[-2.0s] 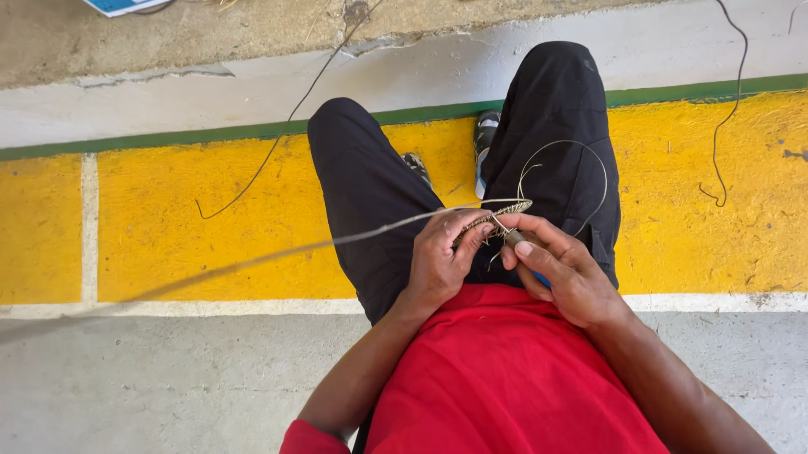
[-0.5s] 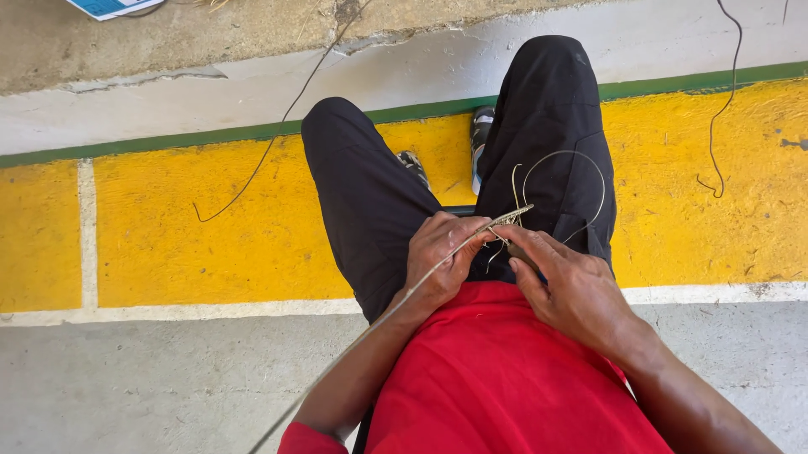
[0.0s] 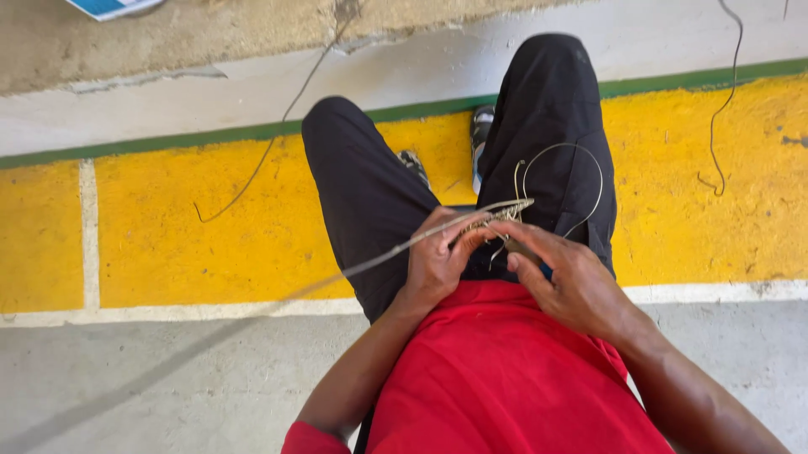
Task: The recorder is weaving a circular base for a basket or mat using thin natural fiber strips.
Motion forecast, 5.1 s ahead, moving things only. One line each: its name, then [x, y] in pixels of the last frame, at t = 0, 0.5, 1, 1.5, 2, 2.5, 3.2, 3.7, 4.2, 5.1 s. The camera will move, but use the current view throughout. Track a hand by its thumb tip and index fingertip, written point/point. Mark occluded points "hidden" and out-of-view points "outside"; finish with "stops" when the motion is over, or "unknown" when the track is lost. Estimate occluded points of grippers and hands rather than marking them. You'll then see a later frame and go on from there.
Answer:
blue-handled awl: [530, 259] [528, 257] [526, 255] [526, 248] [532, 256] [525, 250] stops

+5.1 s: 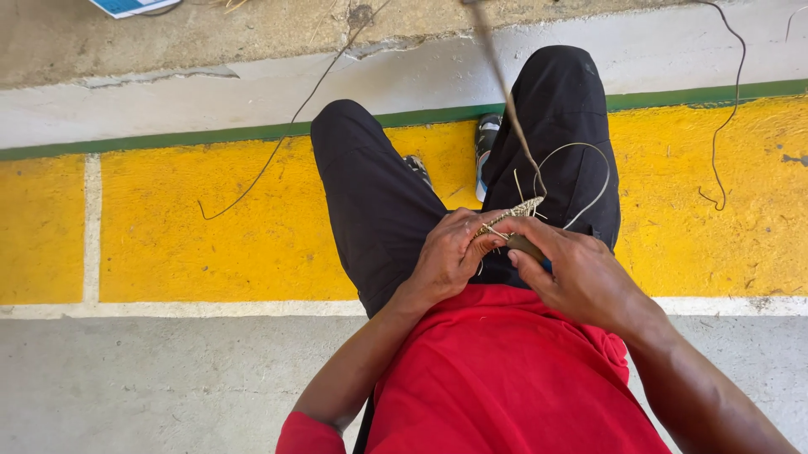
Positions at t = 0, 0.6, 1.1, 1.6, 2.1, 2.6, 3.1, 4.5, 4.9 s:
round woven fiber base: [508, 217] [459, 187] [483, 196] [494, 221] [487, 231] [494, 228] [493, 219] [478, 241] [483, 251]
blue-handled awl: [530, 250] [547, 273] stops
thin pale fiber strip: [597, 150] [552, 86] [565, 85] [559, 190] [563, 157] [611, 188] hidden [528, 101] [547, 197]
left hand: [498, 241]/[503, 223] [420, 176]/[438, 168] [441, 196]/[445, 185] [452, 222]/[455, 211] [437, 243]/[427, 224] [480, 219]/[487, 208] [485, 201]/[484, 197] [474, 221]/[476, 215] [471, 234]/[470, 228]
right hand: [514, 258]/[503, 222] [543, 286]/[539, 254] [525, 231]/[527, 211] [554, 233]/[548, 203] [523, 242]/[526, 230] [783, 182]/[754, 223] unknown

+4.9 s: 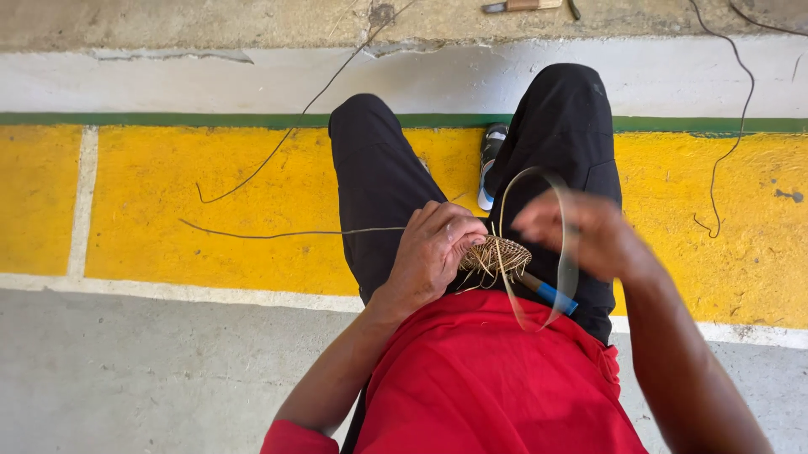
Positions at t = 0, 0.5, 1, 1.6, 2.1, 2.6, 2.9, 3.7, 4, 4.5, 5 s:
round woven fiber base: [492, 256] [497, 256] [503, 252] [505, 248] [504, 247] [500, 245] [508, 249] [507, 245] [502, 242] stops
thin pale fiber strip: [562, 208] [566, 227] [562, 220] [534, 185] [536, 217] [539, 223] [529, 148] [595, 76] [589, 91] [619, 109] [612, 142]
left hand: [482, 238]/[482, 231] [485, 240]/[491, 235] [495, 235]/[499, 225] [498, 235]/[504, 224] [492, 229]/[512, 219] [490, 222]/[508, 214] [500, 230]/[516, 223] [499, 219]/[512, 216] [491, 214]/[508, 207] stops
right hand: [526, 235]/[516, 224] [554, 193]/[544, 198] [529, 222]/[523, 211] [529, 202]/[529, 197] [519, 203]/[513, 195] [512, 182]/[502, 166] [539, 124]/[555, 153] outside/[756, 70] [535, 227]/[543, 210] [538, 227]/[545, 220] [513, 233]/[521, 224]

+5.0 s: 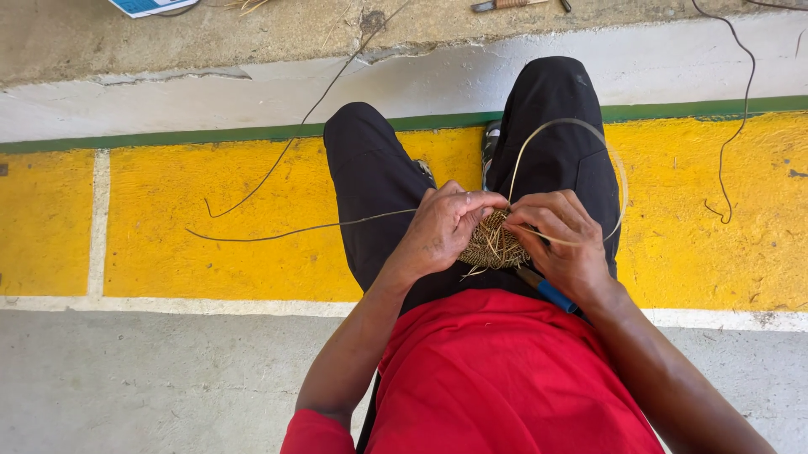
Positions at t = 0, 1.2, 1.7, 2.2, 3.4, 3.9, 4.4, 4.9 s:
round woven fiber base: [494, 238] [491, 239] [492, 239] [493, 242] [496, 245] [494, 244] [491, 260] [466, 262]
thin pale fiber strip: [600, 134] [625, 134] [620, 139] [628, 126] [625, 142] [604, 117] [602, 183] [609, 430]
left hand: [483, 213]/[504, 201] [490, 213]/[505, 202] [493, 214]/[506, 204] [496, 212]/[507, 199] [497, 216]/[508, 203] [495, 224]/[508, 206] [476, 248]/[497, 221] [480, 285]/[477, 274]
right hand: [509, 229]/[516, 219] [507, 224]/[510, 215] [506, 226]/[508, 219] [507, 224]/[512, 220] [510, 230]/[514, 221] [507, 231]/[514, 223] [510, 256]/[501, 242] [496, 281]/[493, 274]

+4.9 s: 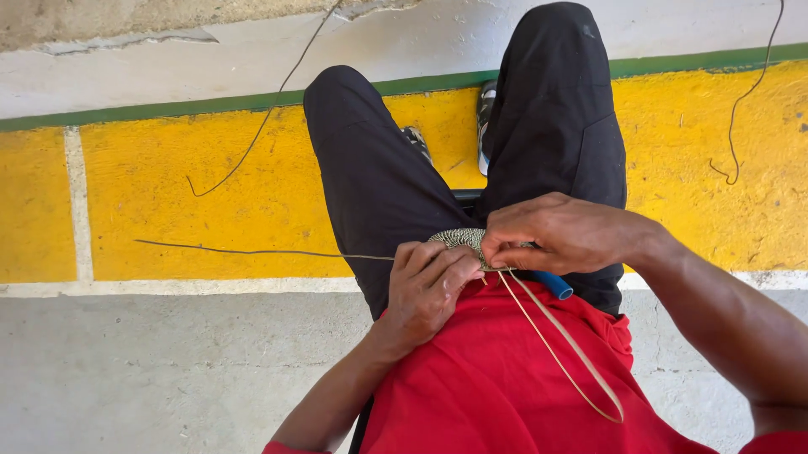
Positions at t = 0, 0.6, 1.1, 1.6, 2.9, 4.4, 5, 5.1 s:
round woven fiber base: [465, 247] [486, 257] [477, 256] [479, 256] [494, 227] [496, 232] [495, 224] [495, 223]
thin pale fiber strip: [619, 417] [551, 257] [567, 336] [541, 232] [522, 148] [508, 96] outside [617, 67]
left hand: [481, 271]/[477, 261] [475, 257]/[473, 249] [469, 271]/[452, 261] [476, 257]/[444, 254] [484, 209]/[489, 203] [495, 206]/[504, 197] [488, 196]/[503, 188] [488, 194]/[502, 186]
right hand: [497, 266]/[494, 257] [518, 264]/[507, 238] [515, 277]/[505, 257] [511, 259]/[500, 244] [502, 178]/[521, 194] [524, 36]/[537, 63] [555, 188]/[567, 167] [529, 204]/[535, 194]

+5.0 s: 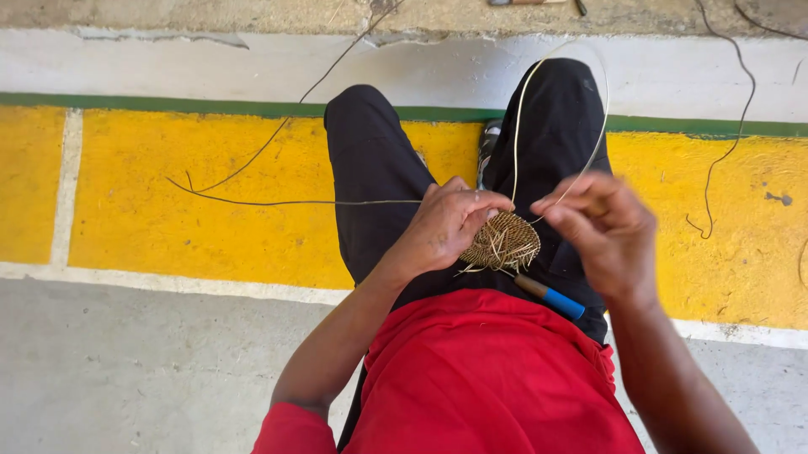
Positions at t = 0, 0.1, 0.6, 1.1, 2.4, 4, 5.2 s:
thin pale fiber strip: [581, 42] [622, 107] [615, 115] [612, 195] [541, 217] [596, 126] [618, 140]
right hand: [559, 208]/[572, 190] [533, 223]/[540, 213] [519, 223]/[525, 217] [509, 225]/[511, 215] [505, 196]/[496, 186] [799, 149]/[795, 162] [511, 226]/[515, 216]

